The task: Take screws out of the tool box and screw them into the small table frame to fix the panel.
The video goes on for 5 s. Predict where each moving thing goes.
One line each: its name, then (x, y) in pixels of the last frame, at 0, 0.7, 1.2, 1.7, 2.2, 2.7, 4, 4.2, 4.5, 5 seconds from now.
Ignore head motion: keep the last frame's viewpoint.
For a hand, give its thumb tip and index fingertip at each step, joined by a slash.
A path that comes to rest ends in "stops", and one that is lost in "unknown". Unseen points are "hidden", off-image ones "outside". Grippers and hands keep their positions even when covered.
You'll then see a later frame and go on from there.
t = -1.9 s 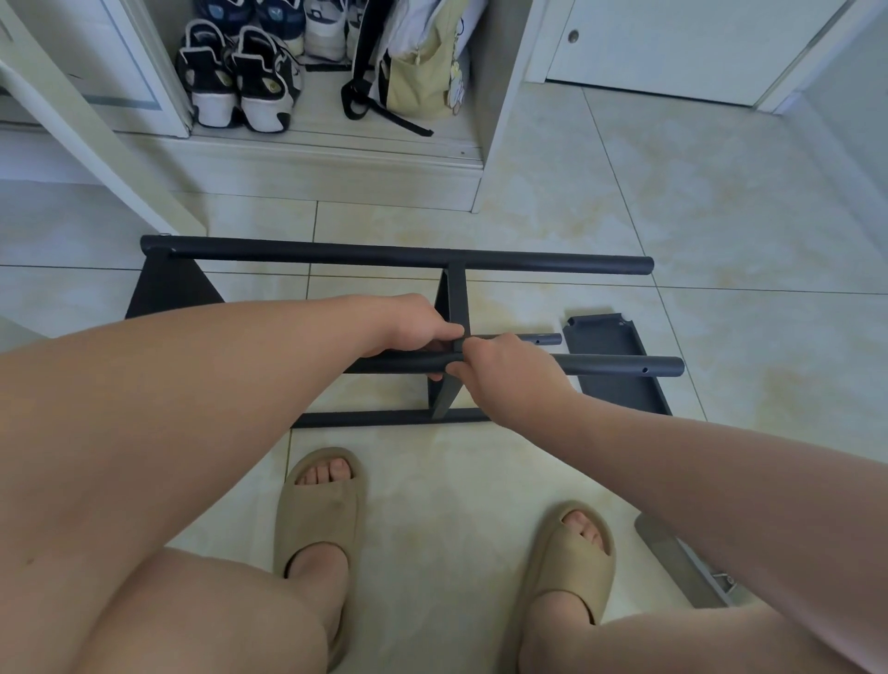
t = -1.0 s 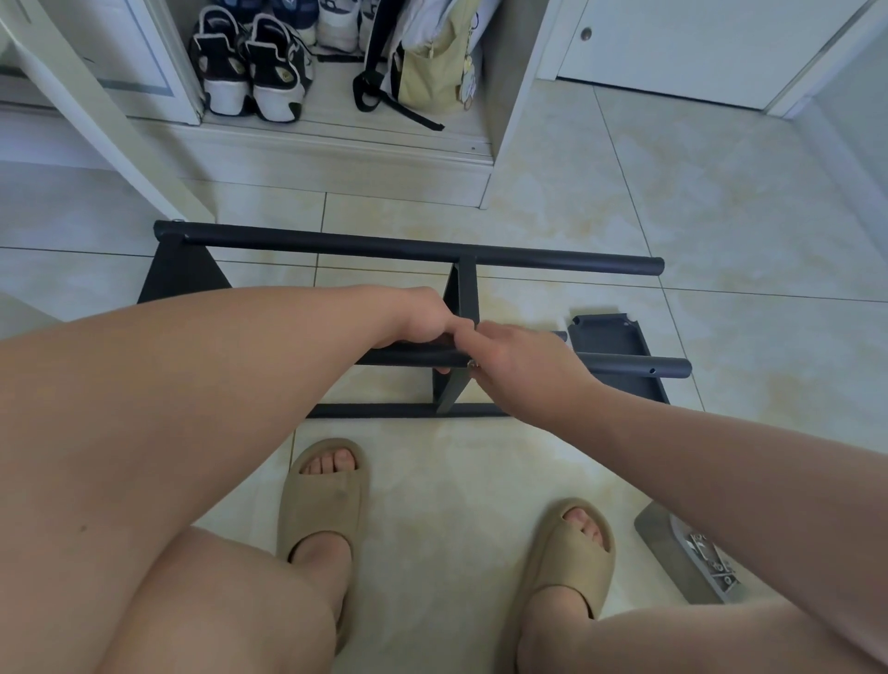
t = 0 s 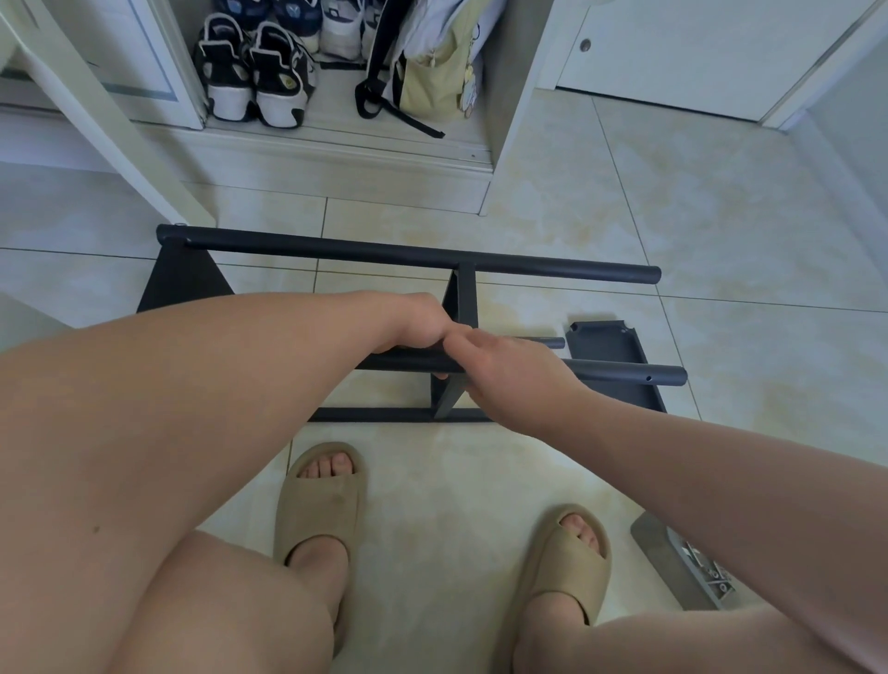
right hand: (474, 376)/(454, 354) (489, 372)/(468, 360) (500, 378)/(468, 367) (488, 377)/(459, 366) (469, 358)/(477, 357) (483, 372)/(472, 364) (466, 360)/(488, 367) (514, 378)/(471, 370) (465, 356)/(485, 359) (485, 368)/(480, 361)

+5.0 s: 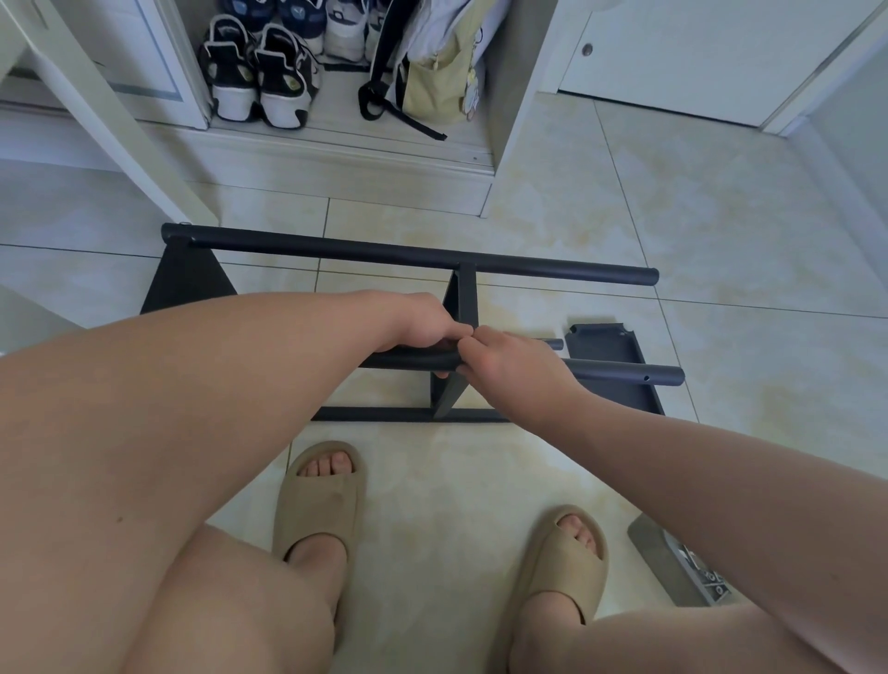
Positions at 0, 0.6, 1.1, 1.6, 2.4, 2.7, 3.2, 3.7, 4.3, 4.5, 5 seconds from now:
black metal table frame: (458, 313) (458, 312) (459, 311) (459, 310) (460, 312) (461, 311) (463, 311) (462, 310) (461, 308) (460, 309) (453, 333)
left hand: (476, 338)/(454, 364) (475, 331)/(458, 361) (475, 335)/(459, 363) (475, 330)/(458, 361) (473, 330)/(457, 364) (474, 326)/(458, 359) (473, 327)/(461, 360) (473, 324)/(462, 359) (474, 324)/(462, 354) (472, 325)/(456, 355) (650, 405)/(657, 371)
right hand: (484, 368)/(480, 361) (483, 372)/(485, 367) (503, 380)/(479, 372) (504, 381)/(486, 371) (501, 383)/(490, 376) (511, 390)/(496, 377) (476, 362)/(483, 371) (482, 366)/(480, 366) (487, 367)/(491, 373) (483, 367)/(488, 365) (733, 497)/(718, 455)

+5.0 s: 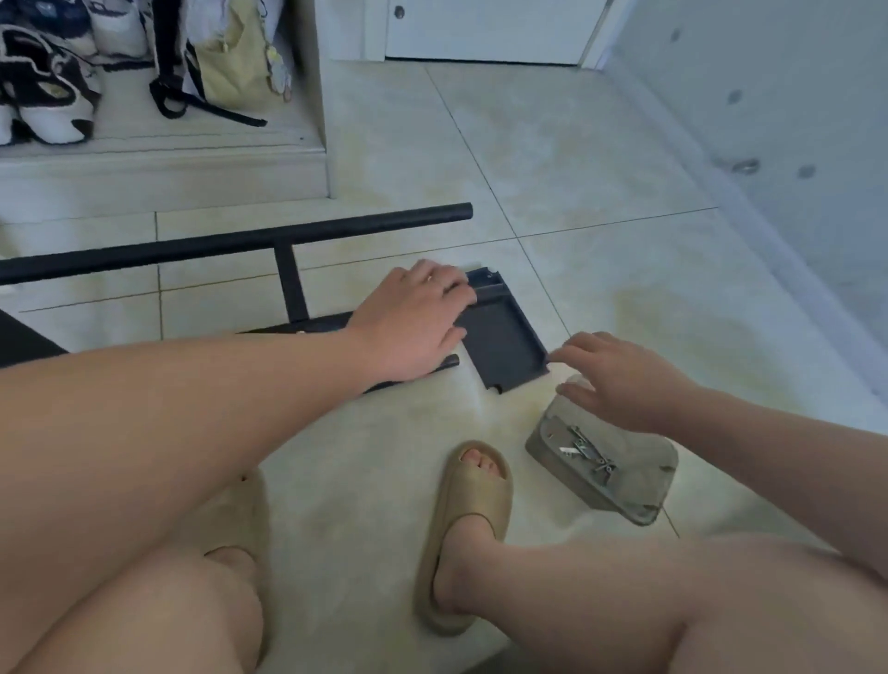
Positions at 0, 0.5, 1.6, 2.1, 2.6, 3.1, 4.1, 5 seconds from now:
black metal table frame: (294, 306) (294, 306) (294, 306) (294, 306) (294, 306) (313, 303) stops
left hand: (464, 326)/(469, 294) (543, 437)/(561, 418) (536, 387)/(528, 396) (343, 245)/(381, 295) (217, 300)/(236, 306) (272, 312)/(294, 311) (298, 327)/(303, 327) (297, 334)/(304, 328)
right hand: (555, 383)/(543, 353) (590, 439)/(581, 434) (580, 415)/(578, 408) (414, 286)/(405, 282) (275, 272)/(267, 270) (279, 337)/(270, 261) (277, 340)/(276, 240) (276, 339)/(277, 241)

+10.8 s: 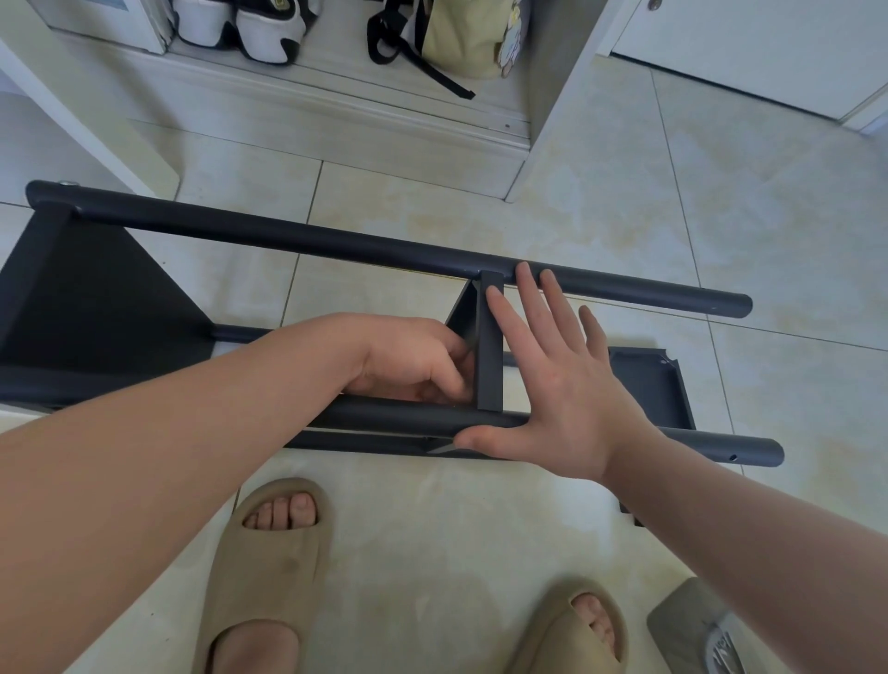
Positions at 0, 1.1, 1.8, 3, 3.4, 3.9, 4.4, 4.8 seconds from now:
black metal table frame: (486, 352) (486, 352) (486, 352) (486, 351) (486, 348) (487, 344) (488, 364) (490, 370)
left hand: (463, 403)/(481, 403) (467, 399)/(485, 406) (467, 403)/(478, 410) (465, 404)/(477, 405) (469, 399)/(477, 401) (471, 396)/(482, 398) (466, 416)/(478, 410) (467, 423)/(480, 424)
right hand: (453, 434)/(492, 285) (452, 434)/(492, 283) (454, 435)/(492, 285) (454, 434)/(492, 284) (454, 431)/(492, 281) (459, 423)/(493, 278) (453, 454)/(494, 294) (451, 463)/(496, 300)

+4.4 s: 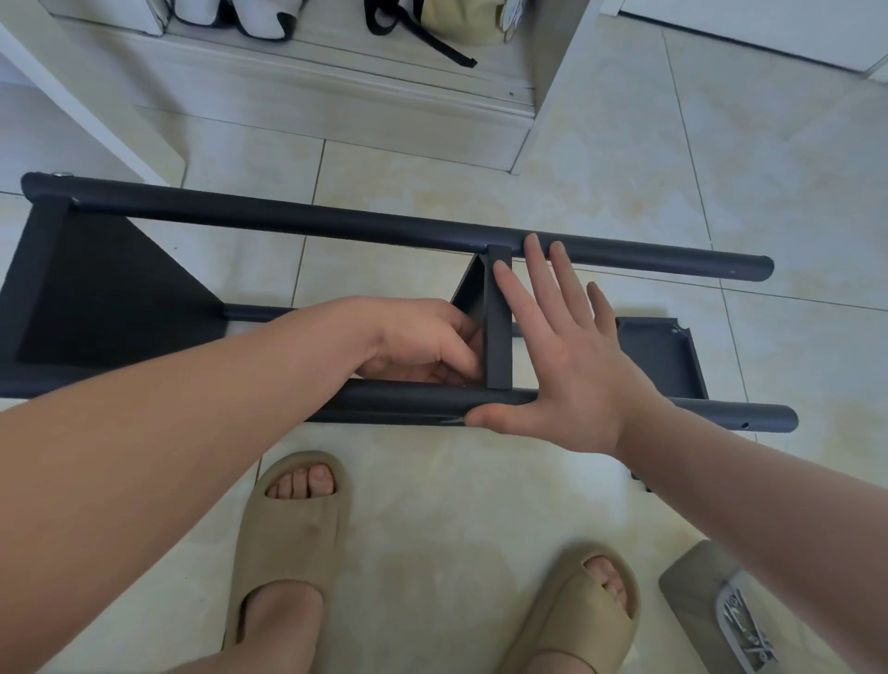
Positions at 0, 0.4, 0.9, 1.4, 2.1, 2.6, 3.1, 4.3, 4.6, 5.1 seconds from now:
left hand: (475, 383)/(487, 377) (476, 389)/(489, 390) (475, 394)/(495, 401) (469, 379)/(488, 379) (477, 365)/(492, 375) (473, 365)/(489, 365) (472, 362)/(482, 372) (476, 361)/(489, 369) (479, 359)/(502, 363) (476, 362)/(493, 365)
right hand: (462, 415)/(499, 259) (461, 423)/(501, 265) (462, 428)/(503, 267) (464, 407)/(500, 254) (467, 388)/(498, 242) stops

